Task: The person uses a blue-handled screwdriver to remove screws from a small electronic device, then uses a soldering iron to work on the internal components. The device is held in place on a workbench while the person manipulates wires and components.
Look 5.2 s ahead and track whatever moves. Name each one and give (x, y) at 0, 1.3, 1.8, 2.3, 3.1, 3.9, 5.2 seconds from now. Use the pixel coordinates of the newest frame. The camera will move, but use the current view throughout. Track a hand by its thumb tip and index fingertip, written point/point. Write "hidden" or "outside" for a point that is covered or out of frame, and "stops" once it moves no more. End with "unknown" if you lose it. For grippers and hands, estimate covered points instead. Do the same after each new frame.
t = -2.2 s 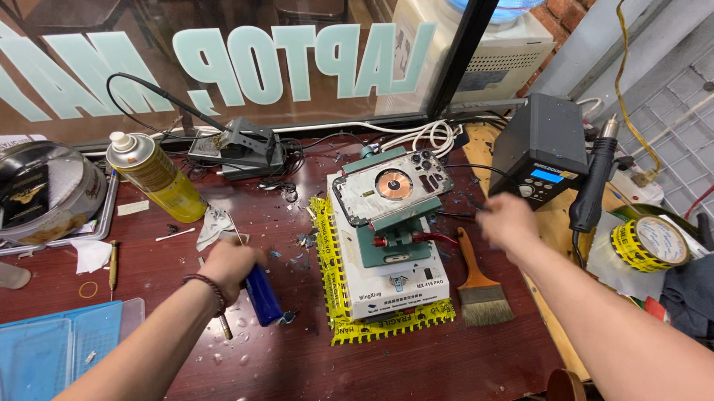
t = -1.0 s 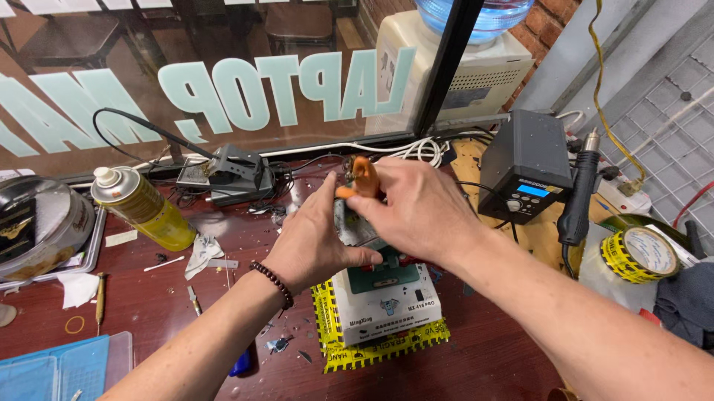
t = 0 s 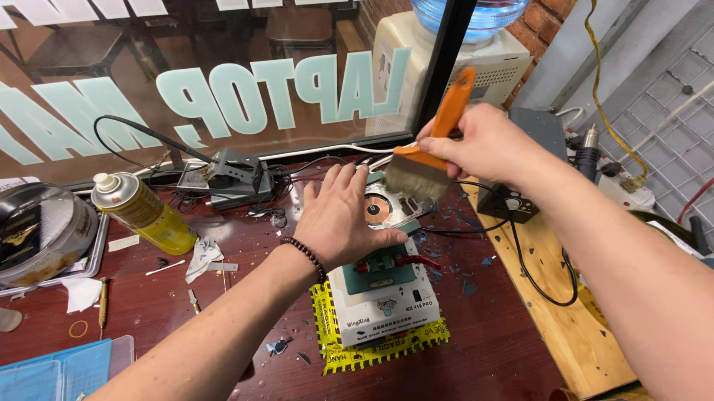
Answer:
orange-handled paintbrush: (430, 147) (471, 197) (466, 284) stops
silver craft knife: (194, 302) (194, 302) (205, 334) (222, 275) (385, 318) (443, 304) (426, 250)
left hand: (404, 243)/(360, 162) (373, 209)/(351, 184) (211, 306)/(194, 334) (214, 259)/(216, 264) (329, 225)/(330, 240) (360, 242)/(367, 249) (399, 229)/(396, 244)
right hand: (434, 134)/(431, 132) (455, 184)/(477, 163) (456, 211)/(467, 187) (316, 214)/(307, 198) (345, 262)/(336, 275) (393, 251)/(385, 273) (418, 253)/(420, 276)

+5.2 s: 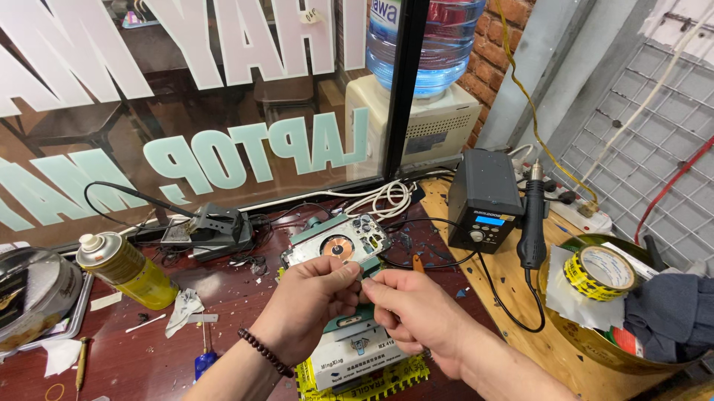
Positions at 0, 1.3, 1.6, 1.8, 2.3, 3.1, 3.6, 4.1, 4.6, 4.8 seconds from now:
silver craft knife: (366, 281) (434, 287) (431, 281) (428, 277) (426, 272) (393, 246) (394, 247) (393, 246) (442, 264) (434, 274)
left hand: (354, 264)/(351, 279) (398, 259)/(344, 209) (388, 253)/(349, 216) (386, 252)/(352, 216) stops
right hand: (370, 285)/(373, 306) (404, 250)/(396, 238) (404, 253)/(394, 240) (404, 251)/(393, 239) (402, 253)/(392, 241) (404, 249)/(393, 247) (402, 250)/(394, 239) (401, 248)/(391, 241) (404, 234)/(391, 231) (405, 246)/(394, 245)

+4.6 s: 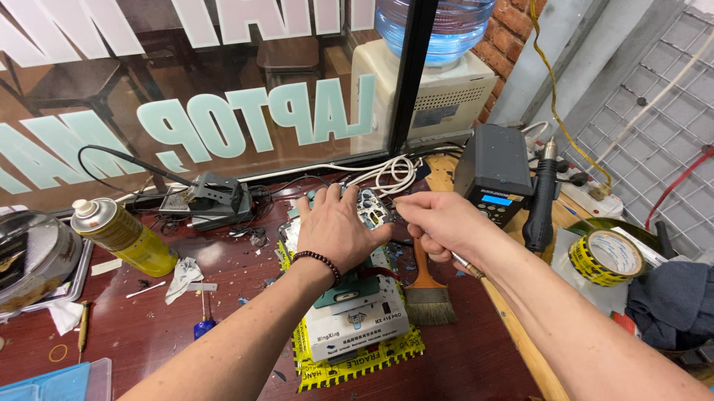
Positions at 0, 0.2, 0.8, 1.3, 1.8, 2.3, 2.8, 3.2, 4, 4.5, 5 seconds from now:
silver craft knife: (444, 245) (435, 255) (429, 252) (426, 258) (426, 253) (424, 245) (428, 247) (425, 250) (420, 243) (422, 244) (418, 239)
right hand: (406, 212)/(393, 208) (406, 224)/(395, 222) (399, 220)/(388, 219) (399, 221)/(387, 213) (395, 217)/(385, 210) (395, 215)/(385, 209) (391, 213)/(383, 213) (396, 216)/(386, 210) (391, 211)/(380, 210) (392, 211)/(383, 208) (390, 206)/(377, 199)

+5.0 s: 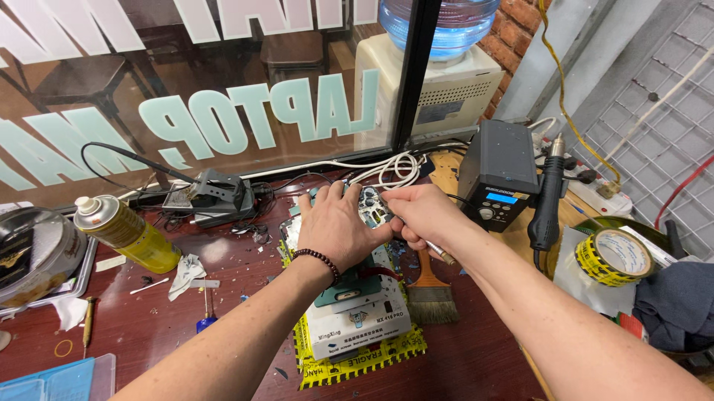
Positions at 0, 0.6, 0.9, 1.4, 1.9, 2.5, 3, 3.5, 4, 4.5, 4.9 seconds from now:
silver craft knife: (422, 237) (442, 252) (399, 243) (428, 263) (437, 261) (432, 266) (428, 266) (422, 263) (426, 272) (422, 268) (422, 263)
left hand: (399, 227)/(358, 192) (391, 221)/(366, 173) (377, 237)/(374, 246) (312, 201)/(307, 180) (396, 243)/(346, 169) (390, 248)/(347, 178) stops
right hand: (393, 204)/(380, 196) (402, 220)/(392, 224) (395, 248)/(382, 245) (402, 231)/(396, 213) (408, 232)/(400, 219) (402, 239)/(392, 228) (398, 241)/(389, 233) (395, 236)/(386, 227) stops

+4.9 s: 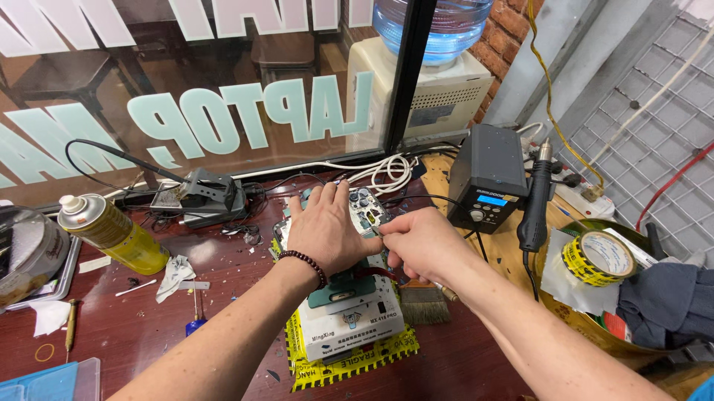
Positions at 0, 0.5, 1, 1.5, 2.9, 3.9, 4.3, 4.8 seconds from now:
silver craft knife: (415, 264) (420, 267) (437, 275) (427, 232) (395, 295) (426, 294) (366, 264) (359, 259)
opened phone with copper coil: (360, 211) (360, 211) (360, 211) (360, 213) (339, 223) (342, 225) (338, 221) (338, 221)
green rotating phone clamp: (344, 282) (344, 282) (344, 282) (329, 279) (350, 266) (341, 270) stops
left hand: (383, 247)/(341, 181) (386, 247)/(341, 181) (383, 252)/(342, 181) (385, 268)/(354, 174) (357, 261)/(310, 188) (371, 279)/(310, 194) (354, 274)/(310, 219) (348, 269)/(313, 241)
right hand: (386, 239)/(376, 231) (388, 240)/(378, 232) (400, 245)/(389, 237) (394, 243)/(408, 244) (384, 248)/(383, 247) (384, 274)/(367, 260) (382, 274)/(363, 263) (378, 268)/(358, 261)

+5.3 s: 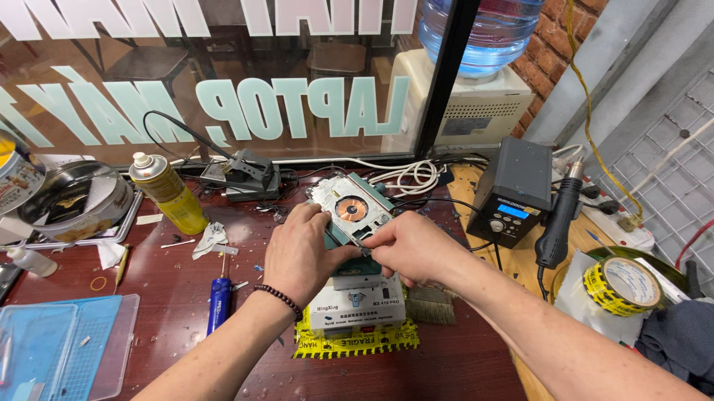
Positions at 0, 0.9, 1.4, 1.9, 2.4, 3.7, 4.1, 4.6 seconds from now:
silver craft knife: (360, 244) (358, 244) (355, 239) (357, 237) (366, 241) (391, 220) (395, 221) (387, 220)
opened phone with copper coil: (351, 208) (351, 208) (351, 208) (351, 208) (351, 208) (373, 218) stops
green rotating phone clamp: (348, 242) (348, 242) (348, 242) (348, 242) (348, 242) (364, 268) stops
left hand: (354, 255)/(326, 220) (355, 253)/(328, 226) (356, 254)/(329, 227) (355, 253)/(328, 228) (347, 225)/(326, 217) (404, 246)/(357, 177) stops
right hand: (377, 252)/(361, 246) (366, 250)/(353, 240) (367, 247)/(355, 239) (367, 247)/(357, 238) (369, 252)/(368, 238) (403, 228)/(395, 226) (402, 227)/(395, 227) (395, 224)/(387, 221)

